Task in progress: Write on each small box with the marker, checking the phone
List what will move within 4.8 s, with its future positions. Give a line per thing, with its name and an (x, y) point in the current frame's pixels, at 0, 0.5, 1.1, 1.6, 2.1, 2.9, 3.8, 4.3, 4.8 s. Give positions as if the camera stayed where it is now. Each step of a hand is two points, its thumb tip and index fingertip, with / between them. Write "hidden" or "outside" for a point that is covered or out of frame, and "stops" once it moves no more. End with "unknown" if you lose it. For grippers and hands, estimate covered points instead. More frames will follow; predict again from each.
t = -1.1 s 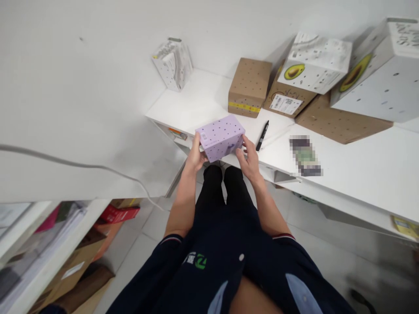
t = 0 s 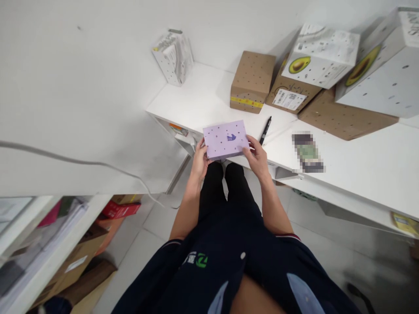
purple patterned box: (226, 140) (229, 139) (231, 129) (231, 129) (233, 123) hidden (227, 134) (227, 134) (234, 131)
black marker: (265, 131) (265, 131) (265, 131) (263, 127) (271, 135) (255, 120) (243, 115) (244, 114) (274, 124)
left hand: (208, 144)/(205, 137) (199, 141)/(207, 134) (221, 138)/(209, 127) (229, 140)/(215, 124) (227, 140)/(216, 112) unknown
right hand: (242, 148)/(244, 136) (245, 149)/(251, 133) (249, 130)/(248, 125) (257, 137)/(260, 125) (274, 140)/(270, 134) (249, 118)/(247, 113) (231, 112)/(232, 118) (233, 111)/(233, 117) (269, 120)/(267, 110)

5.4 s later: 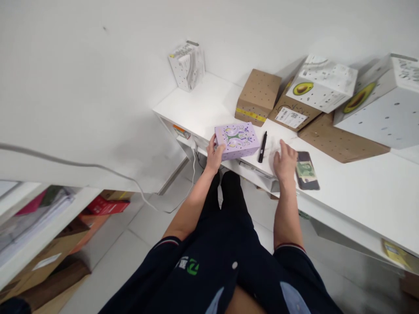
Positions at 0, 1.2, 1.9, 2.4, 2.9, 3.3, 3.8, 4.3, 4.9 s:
purple patterned box: (236, 140) hidden hidden (248, 137) (232, 142) (235, 142) (183, 112) (170, 90) (171, 90)
smartphone with banknote in case: (306, 170) (237, 177) (227, 148) (224, 149) (262, 151) (301, 167) (303, 172) stops
right hand: (278, 153)/(281, 141) (250, 170)/(226, 170) (240, 143)/(217, 143) (237, 142)/(215, 141) (274, 149)/(256, 145) (293, 169)/(308, 162) (277, 158)/(282, 154) (251, 153)/(256, 147) (256, 152)/(257, 147)

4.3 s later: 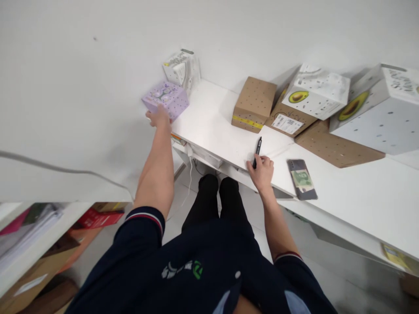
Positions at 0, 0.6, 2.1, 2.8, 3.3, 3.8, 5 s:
brown cardboard box with yellow tape: (254, 105) (254, 105) (232, 134) (242, 150) (245, 153) (243, 149) (246, 147)
black marker: (257, 152) (262, 150) (278, 145) (277, 169) (282, 163) (281, 165) (265, 143)
left hand: (158, 105)/(149, 109) (270, 120)/(257, 100) (210, 148)/(208, 141) (198, 151)/(201, 142) (216, 165)/(209, 145) (225, 166)/(213, 148) (236, 167)/(229, 153)
right hand: (249, 162)/(254, 155) (254, 160)/(255, 155) (266, 145)/(267, 151) (276, 165)/(270, 168) (280, 163)/(271, 170) (278, 166)/(278, 162) (247, 140)/(248, 143)

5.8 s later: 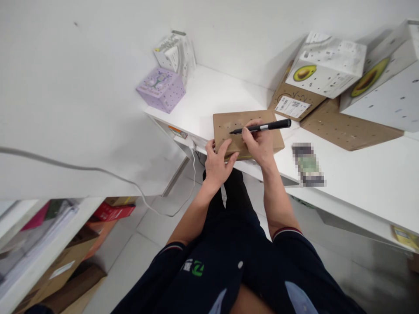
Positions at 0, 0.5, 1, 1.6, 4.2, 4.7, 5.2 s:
brown cardboard box with yellow tape: (247, 133) (248, 133) (242, 129) (243, 128) hidden (243, 127) (242, 127)
black marker: (262, 127) (264, 127) (270, 136) (273, 143) stops
smartphone with banknote in case: (308, 164) (308, 164) (308, 164) (305, 160) (245, 156) (312, 163) (317, 169)
left hand: (237, 154)/(229, 141) (237, 154)/(229, 141) (232, 145)/(223, 134) (232, 145)/(223, 133) unknown

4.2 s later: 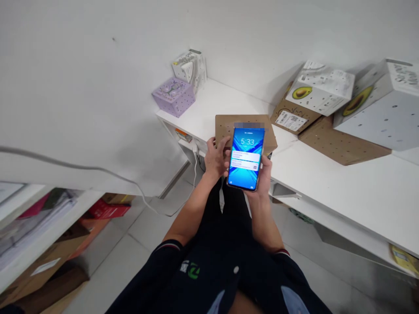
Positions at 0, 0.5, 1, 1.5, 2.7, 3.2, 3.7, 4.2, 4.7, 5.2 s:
brown cardboard box with yellow tape: hidden (245, 134) (245, 135) (179, 88) (161, 77) stops
small white Super Meal avocado box: (321, 88) (321, 88) (321, 88) (321, 88) hidden hidden (276, 115) (230, 143) (229, 142) (240, 138)
smartphone with banknote in case: (246, 158) (309, 173) (313, 180) stops
right hand: (262, 152)/(238, 149) (300, 175)/(320, 169) (287, 162)/(292, 155) (265, 153)/(267, 145) (285, 161)/(280, 165) (286, 162)/(280, 166) (287, 163)/(282, 167) (288, 164)/(285, 167) (288, 164)/(284, 167) (257, 155)/(259, 143)

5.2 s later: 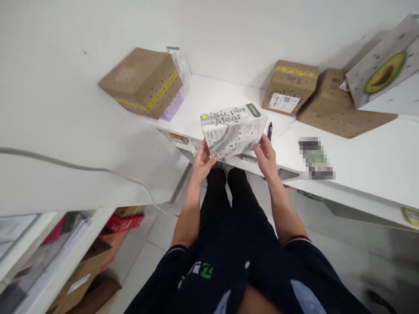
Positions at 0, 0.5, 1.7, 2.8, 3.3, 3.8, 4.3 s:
small white Super Meal avocado box: (233, 130) (235, 131) (239, 140) (237, 135) (240, 135) stops
left hand: (218, 157)/(208, 138) (212, 147)/(210, 137) (216, 158)/(213, 150) (219, 157)/(212, 142) (222, 156)/(214, 146) (227, 150)/(211, 131) (229, 148)/(212, 126)
right hand: (254, 144)/(254, 131) (248, 148)/(252, 135) (266, 145)/(253, 140) (252, 148)/(257, 135) (253, 147)/(259, 139) (260, 147)/(262, 138) (262, 142)/(262, 134)

